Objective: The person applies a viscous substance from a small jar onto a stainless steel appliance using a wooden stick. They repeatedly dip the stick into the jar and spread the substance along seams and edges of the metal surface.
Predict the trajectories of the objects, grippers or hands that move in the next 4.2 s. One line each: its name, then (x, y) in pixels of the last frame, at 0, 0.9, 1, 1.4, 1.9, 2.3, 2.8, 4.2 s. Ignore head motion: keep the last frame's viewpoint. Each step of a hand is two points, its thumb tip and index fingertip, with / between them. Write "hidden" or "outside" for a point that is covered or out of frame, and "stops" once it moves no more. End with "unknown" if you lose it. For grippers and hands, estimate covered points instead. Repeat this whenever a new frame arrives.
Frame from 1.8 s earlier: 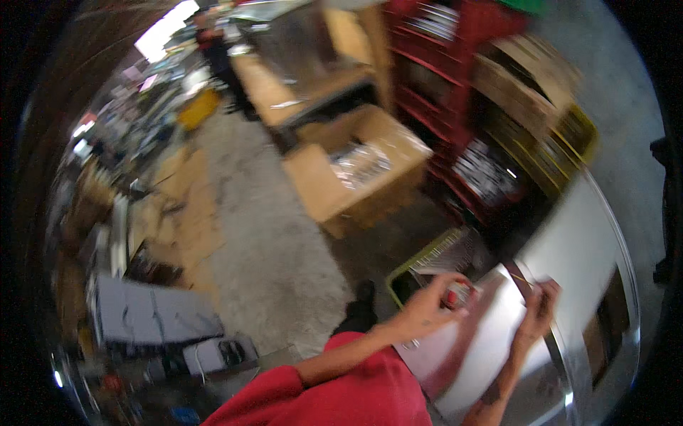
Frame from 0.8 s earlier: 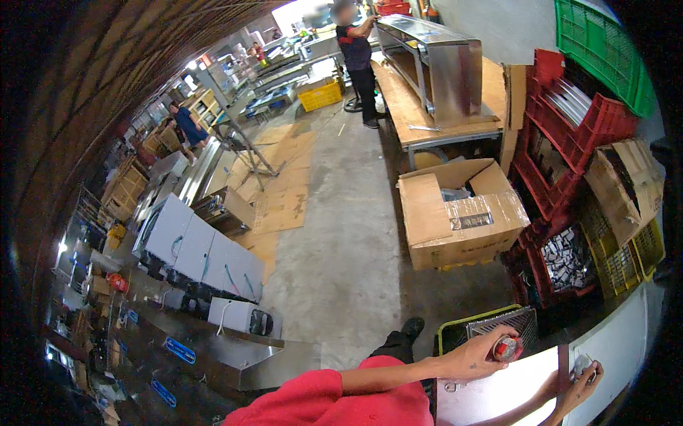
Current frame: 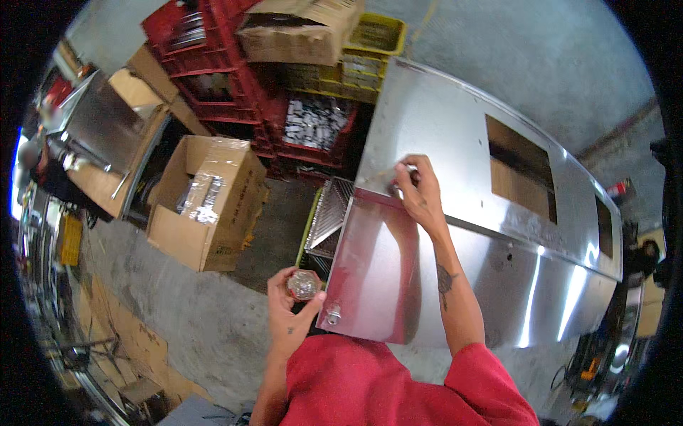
small glass jar with red label: (303, 284) (296, 284) (296, 284) (297, 286) (298, 284) (306, 271) (312, 269) (304, 244)
thin wooden stick: (386, 176) (367, 178) (367, 177) (367, 178) (369, 175) (322, 263) (321, 260) (362, 184)
left hand: (320, 295)/(291, 268) (313, 296)/(286, 268) (314, 296)/(286, 268) (315, 297)/(288, 268) (315, 295)/(289, 267) (323, 284)/(297, 252) (328, 281)/(303, 248) (322, 253)/(293, 231)
right hand: (397, 169)/(399, 166) (375, 173)/(377, 170) (374, 174)/(376, 171) (374, 173)/(376, 170) (379, 174)/(379, 171) (333, 267)/(334, 255) (330, 267)/(329, 255) (369, 185)/(369, 178)

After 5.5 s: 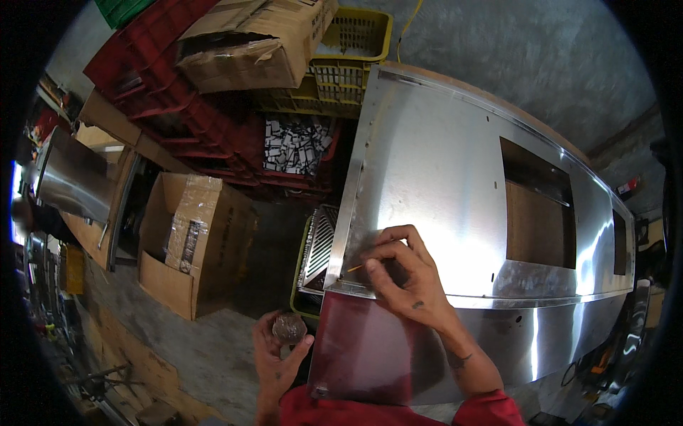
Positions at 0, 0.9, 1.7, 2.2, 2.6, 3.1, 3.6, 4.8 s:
small glass jar with red label: (288, 329) (302, 339) (293, 346) (295, 347) (296, 347) (303, 342) (306, 343) (296, 344)
thin wooden stick: (357, 267) (335, 318) (354, 243) (354, 243) (356, 242) (319, 348) (310, 348) (362, 210)
left hand: (309, 339)/(275, 313) (324, 351)/(289, 320) (315, 357)/(276, 327) (316, 357)/(278, 328) (318, 357)/(279, 328) (324, 354)/(287, 323) (327, 356)/(291, 324) (317, 355)/(278, 326)
right hand: (367, 270)/(369, 260) (354, 318)/(357, 307) (363, 238)/(367, 230) (362, 239)/(366, 232) (365, 237)/(369, 231) (335, 351)/(332, 340) (323, 356)/(316, 344) (370, 204)/(374, 200)

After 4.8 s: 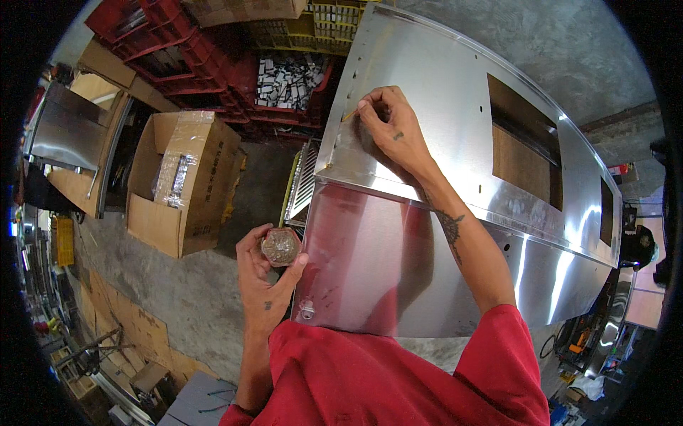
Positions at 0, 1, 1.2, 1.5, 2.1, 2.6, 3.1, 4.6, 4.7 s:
small glass jar with red label: (281, 246) (284, 245) (283, 246) (277, 253) (216, 307) (209, 315) (236, 280) (265, 277) (266, 278)
thin wooden stick: (353, 112) (355, 115) (355, 113) (385, 117) (210, 317) (197, 332) (372, 103) (276, 262) (273, 273)
left hand: (303, 259)/(264, 226) (307, 258)/(268, 225) (306, 259)/(268, 226) (302, 265)/(263, 232) (238, 320)/(198, 287) (230, 327)/(191, 297) (259, 290)/(219, 263) (286, 288)/(245, 258) (287, 287)/(246, 257)
right hand: (361, 104)/(365, 106) (360, 106)/(364, 104) (363, 104)/(367, 103) (397, 112)/(398, 112) (222, 322)/(212, 311) (212, 334)/(203, 325) (378, 98)/(380, 99) (300, 257)/(300, 245) (295, 264)/(294, 252)

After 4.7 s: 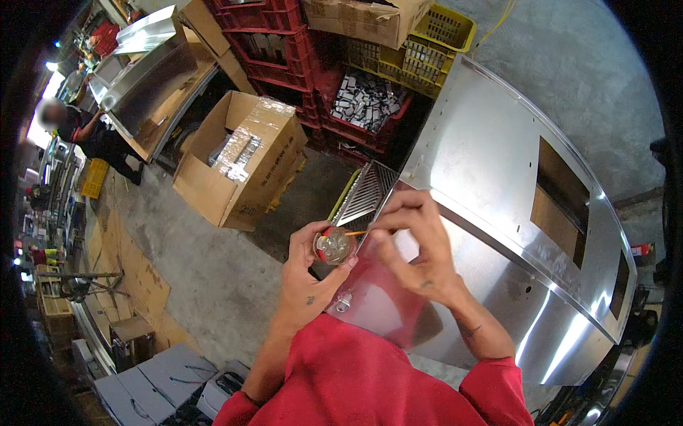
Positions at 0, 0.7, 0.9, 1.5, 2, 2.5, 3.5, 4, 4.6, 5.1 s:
small glass jar with red label: (334, 246) (339, 238) (333, 237) (326, 241) (328, 241) (328, 240) (344, 237) (299, 247) (242, 269) (171, 326)
thin wooden stick: (357, 233) (407, 182) (459, 114) (442, 121) (441, 122) (441, 123) hidden hidden (394, 156) (156, 319)
left hand: (350, 260)/(323, 222) (357, 252)/(330, 215) (350, 253)/(322, 216) (343, 257)/(315, 222) (344, 257)/(317, 221) (344, 257)/(317, 220) (361, 252)/(336, 220) (317, 256)/(288, 228) (257, 281)/(230, 253) (181, 331)/(161, 315)
right hand: (379, 230)/(383, 219) (425, 179)/(428, 172) (467, 114)/(466, 118) (450, 117)/(452, 120) (448, 118)/(450, 119) (449, 118)/(451, 119) (458, 125)/(462, 121) (483, 115)/(477, 115) (415, 159)/(409, 155) (153, 314)/(157, 310)

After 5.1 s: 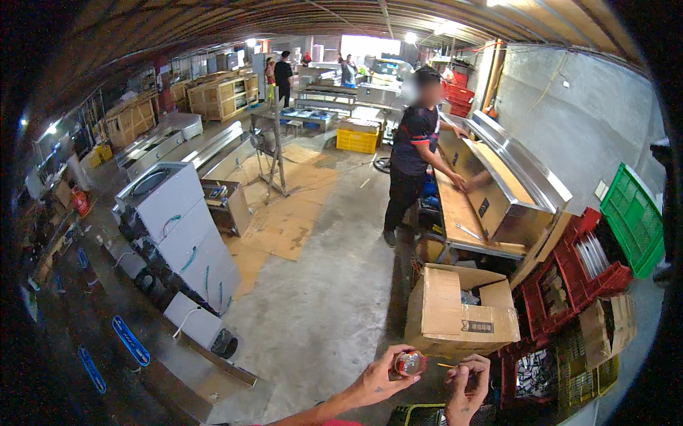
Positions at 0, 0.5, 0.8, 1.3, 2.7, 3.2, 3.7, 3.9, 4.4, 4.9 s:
small glass jar with red label: (409, 364) (395, 360) (400, 366) (384, 364) (382, 375) (389, 377) (384, 374) (386, 375) (408, 386) (458, 400)
thin wooden stick: (447, 365) (425, 362) (431, 370) (413, 365) (407, 377) (417, 380) (411, 376) (416, 377) (433, 391) (492, 404)
left hand: (418, 380)/(410, 349) (404, 377)/(396, 344) (408, 383)/(403, 349) (392, 379)/(384, 346) (391, 392)/(384, 357) (396, 395)/(391, 361) (394, 392)/(387, 358) (395, 392)/(388, 357) (413, 402)/(411, 369) (458, 416)/(460, 384)
right hand: (463, 367)/(464, 367) (440, 365)/(442, 366) (446, 372)/(447, 372) (432, 367)/(432, 367) (421, 382)/(425, 382) (436, 385)/(436, 385) (429, 380)/(432, 377) (430, 382)/(433, 379) (446, 395)/(451, 392) (503, 408)/(505, 405)

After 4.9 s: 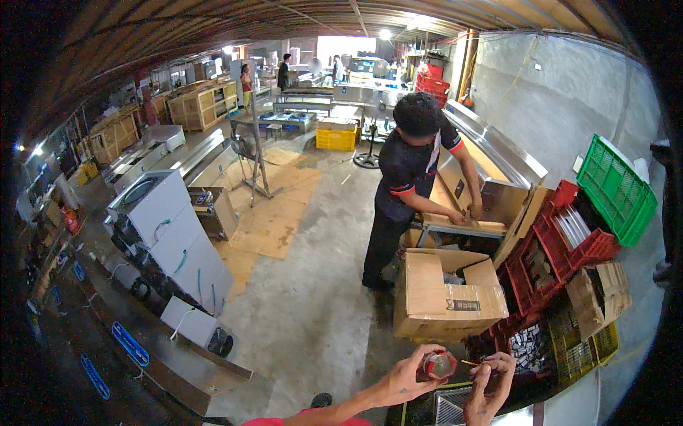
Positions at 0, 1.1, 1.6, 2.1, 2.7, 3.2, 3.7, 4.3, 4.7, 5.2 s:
small glass jar with red label: (440, 365) (375, 339) (373, 345) (379, 346) (466, 381) (505, 397) (500, 390) stops
thin wooden stick: (472, 363) (397, 335) (384, 338) (393, 342) (523, 388) (579, 399) (569, 387) stops
left hand: (442, 382)/(440, 349) (386, 357)/(376, 322) (378, 361)/(372, 325) (386, 362)/(379, 327) (467, 400)/(470, 368) (502, 411)/(510, 383) (500, 405)/(503, 377) stops
right hand: (484, 367)/(486, 364) (411, 343)/(415, 338) (388, 349)/(390, 337) (397, 353)/(403, 342) (527, 396)/(532, 394) (583, 402)/(580, 404) (575, 389)/(571, 391) stops

